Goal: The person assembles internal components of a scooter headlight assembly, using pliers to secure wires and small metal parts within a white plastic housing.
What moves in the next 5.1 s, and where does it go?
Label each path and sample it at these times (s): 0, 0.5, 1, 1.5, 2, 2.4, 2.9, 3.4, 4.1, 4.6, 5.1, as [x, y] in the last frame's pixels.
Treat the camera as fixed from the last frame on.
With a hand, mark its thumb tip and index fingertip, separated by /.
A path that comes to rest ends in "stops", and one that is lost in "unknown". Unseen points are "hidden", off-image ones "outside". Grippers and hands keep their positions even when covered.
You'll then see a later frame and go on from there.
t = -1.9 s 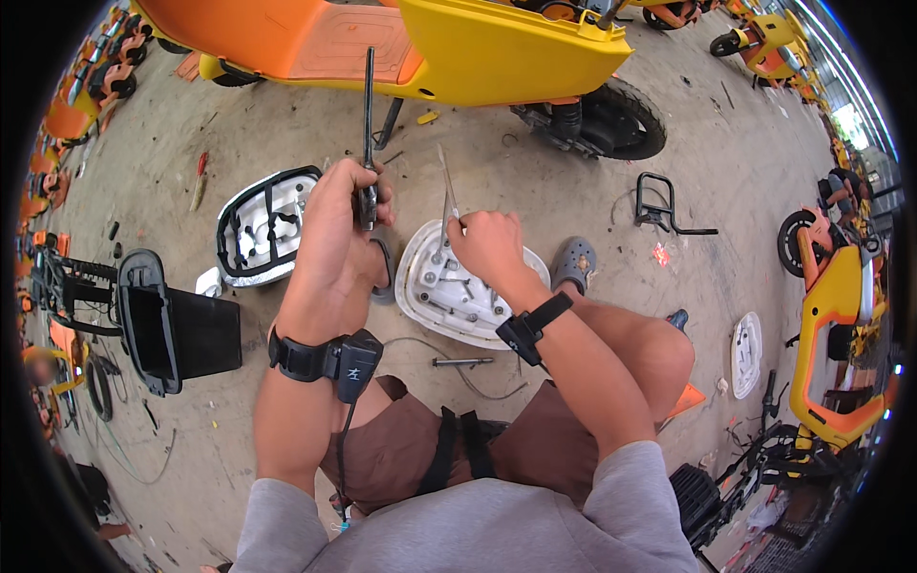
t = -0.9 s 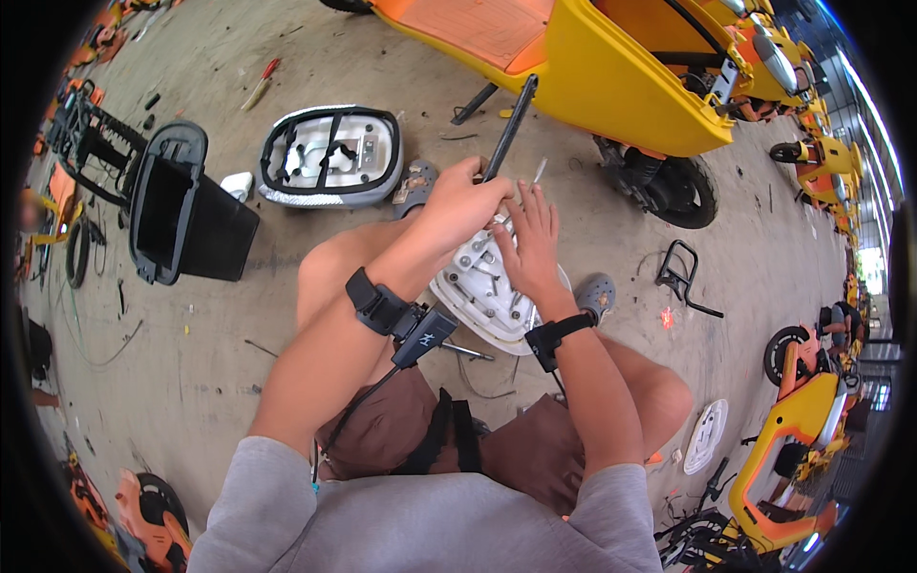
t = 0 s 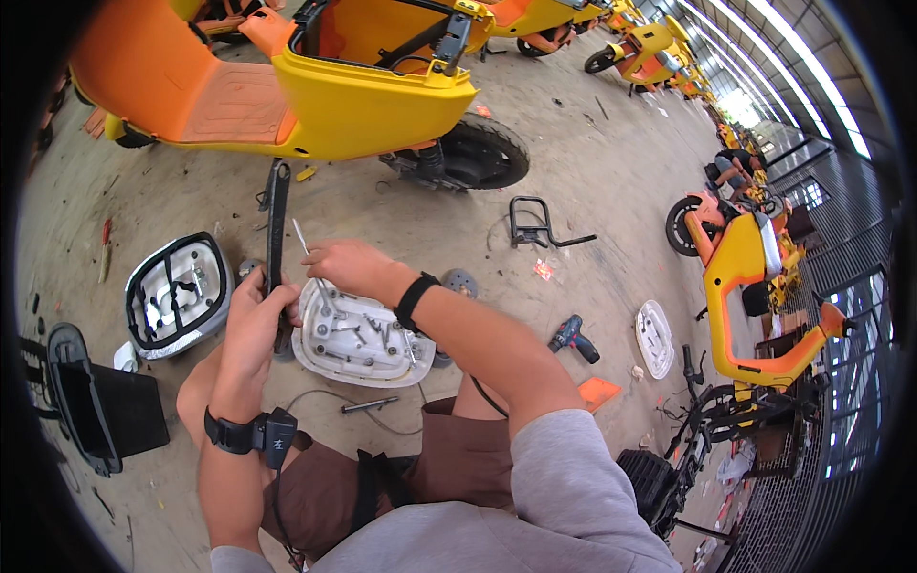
silver T-handle socket wrench: [311, 262] [324, 259] [320, 269] [306, 276] [314, 272] [311, 277] [303, 279] [311, 281] [315, 289] [308, 278] [318, 284]
right hand: [325, 276]/[314, 275] [318, 267]/[319, 264] [326, 274]/[324, 256] [306, 288]/[309, 280] [311, 277]/[317, 269] [311, 279]/[317, 265] [315, 295]/[314, 290] [299, 289]/[302, 274] [310, 285]/[306, 277] [313, 281]/[320, 275] [317, 279]/[324, 274]

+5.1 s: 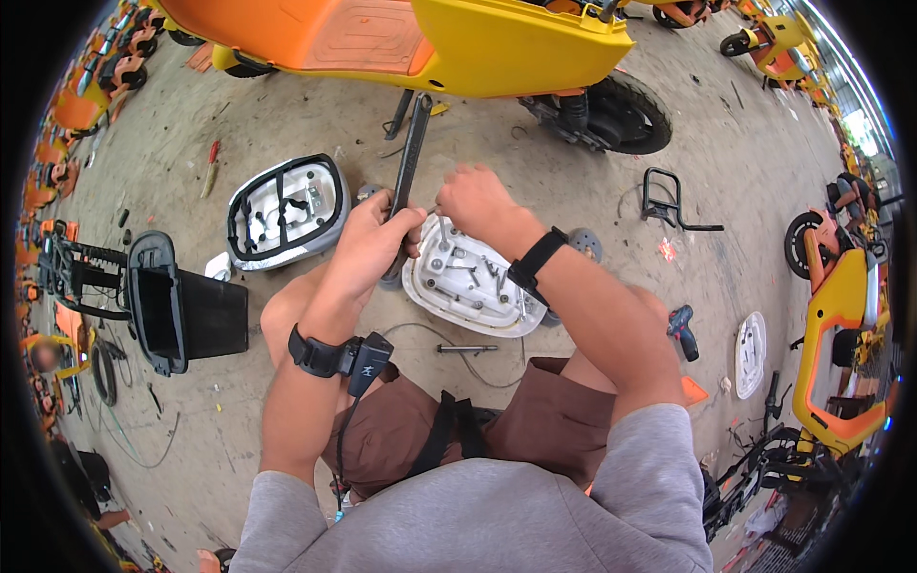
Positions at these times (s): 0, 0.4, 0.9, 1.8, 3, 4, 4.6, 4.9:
silver T-handle socket wrench: [446, 215] [438, 207] [438, 212] [443, 204] [432, 196] stops
right hand: [446, 209]/[454, 206] [446, 211]/[437, 211] [440, 205]/[443, 193] [437, 220]/[462, 208] [432, 207]/[435, 177] [441, 227]/[436, 213] [436, 214]/[448, 208] [443, 223]/[431, 208]

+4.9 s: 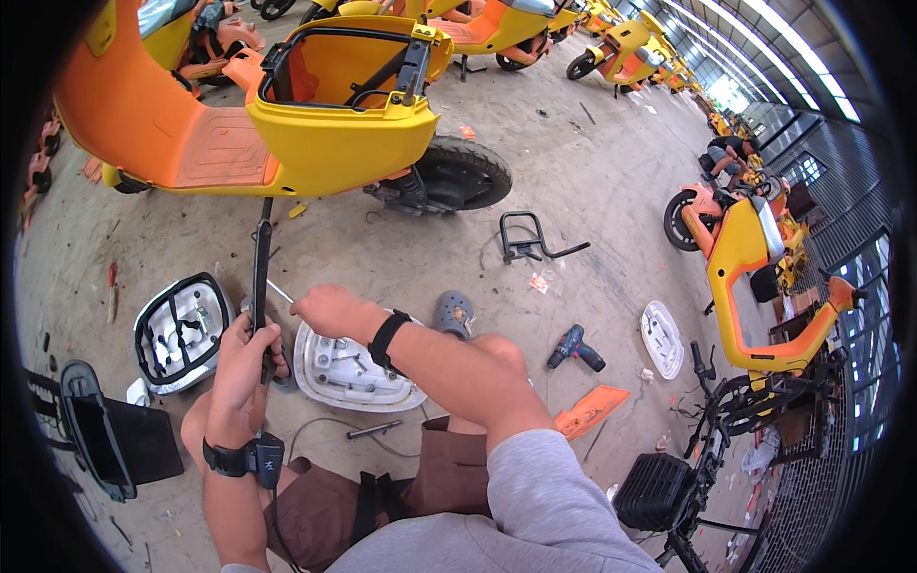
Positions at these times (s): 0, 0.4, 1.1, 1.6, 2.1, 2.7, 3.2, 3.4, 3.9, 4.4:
right hand: [310, 323]/[297, 312] [308, 310]/[309, 310] [299, 329]/[309, 314] [303, 309]/[305, 293] [318, 316]/[314, 316] [309, 327]/[315, 318] [299, 322]/[303, 313] [312, 309]/[311, 303] [311, 305]/[311, 303] [305, 315]/[307, 311]

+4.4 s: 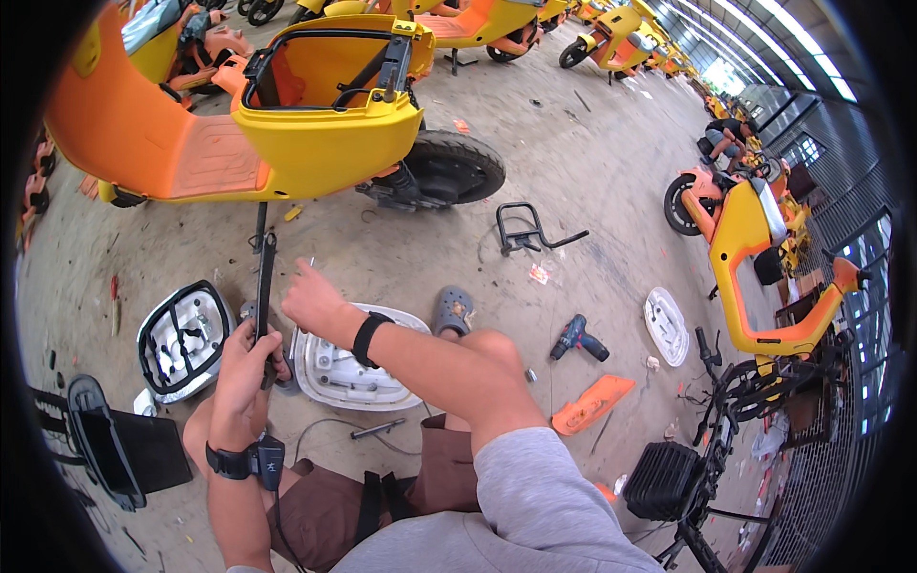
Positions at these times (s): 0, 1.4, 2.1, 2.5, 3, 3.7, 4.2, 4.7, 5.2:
black adjustable wrench: [264, 307] [268, 307] [268, 307] [266, 300] [267, 306] [298, 309] [285, 315] [290, 330] [325, 341]
silver T-handle socket wrench: [299, 312] [310, 330] [331, 307] [345, 309] stops
left hand: [275, 334]/[274, 339] [279, 339]/[278, 340] [280, 337]/[280, 340] [281, 326]/[282, 333] [257, 308]/[284, 327] [298, 320]/[314, 323] [280, 312]/[291, 304] [297, 334]/[302, 315] [329, 359]/[330, 324]
right hand: [303, 317]/[305, 313] [323, 344]/[327, 338] [333, 315]/[337, 316] [336, 323]/[350, 304] [390, 248]/[393, 221] [577, 375]/[558, 366] [369, 373]/[363, 339] [351, 375]/[348, 335] [387, 383]/[392, 313]

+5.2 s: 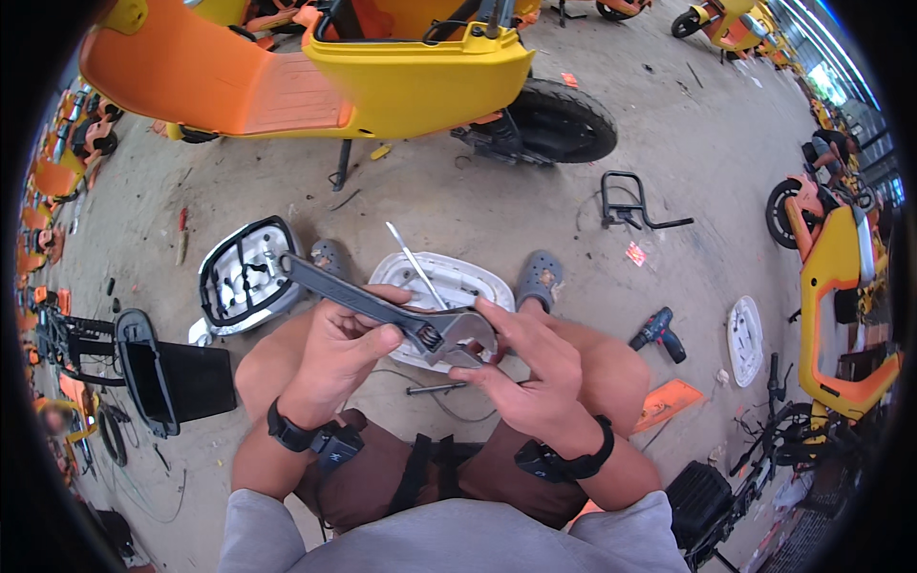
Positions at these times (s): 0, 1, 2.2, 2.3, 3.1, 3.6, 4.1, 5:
black adjustable wrench: [390, 314] [403, 296] [621, 313] [616, 327] [574, 344] [535, 340] [565, 328] [569, 436]
left hand: [392, 336]/[401, 292] [410, 316]/[418, 314] [447, 367]/[444, 375] [436, 375]/[434, 381] [417, 402]/[414, 409] [412, 387]/[405, 392] [396, 381]/[394, 372] [391, 389]/[389, 381]
right hand: [454, 372]/[477, 297] [453, 333]/[462, 332] [662, 291]/[649, 279] [666, 284]/[647, 274] [593, 289]/[572, 284] [555, 295]/[531, 293] [604, 290]/[585, 275] [565, 435]/[564, 438]

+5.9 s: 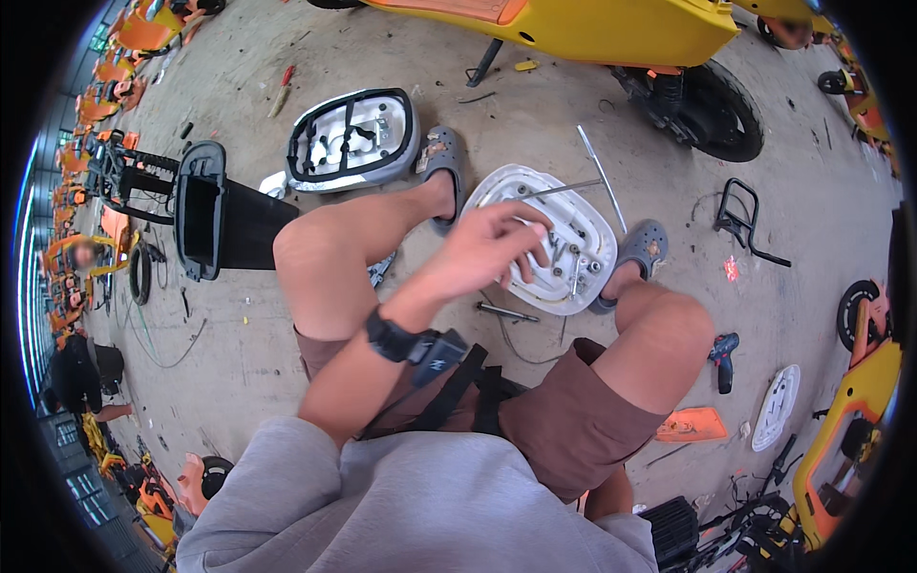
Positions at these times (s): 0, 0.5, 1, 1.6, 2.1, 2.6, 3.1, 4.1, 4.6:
black adjustable wrench: hidden hidden [552, 429] hidden hidden hidden hidden [758, 437] [686, 187]
black brake lever assembly: hidden hidden hidden hidden [342, 343] [342, 343] [343, 329] [405, 265] [563, 123]
left hand: [534, 232]/[540, 235] [495, 249]/[499, 253] [484, 255]/[488, 259] [266, 227]/[291, 224] [284, 397]/[287, 397] [373, 410]/[373, 410] [360, 328]/[351, 329] unknown
right hand: [613, 408]/[621, 405] [588, 392]/[592, 389] [549, 434]/[551, 431] [547, 452]/[543, 456] unknown

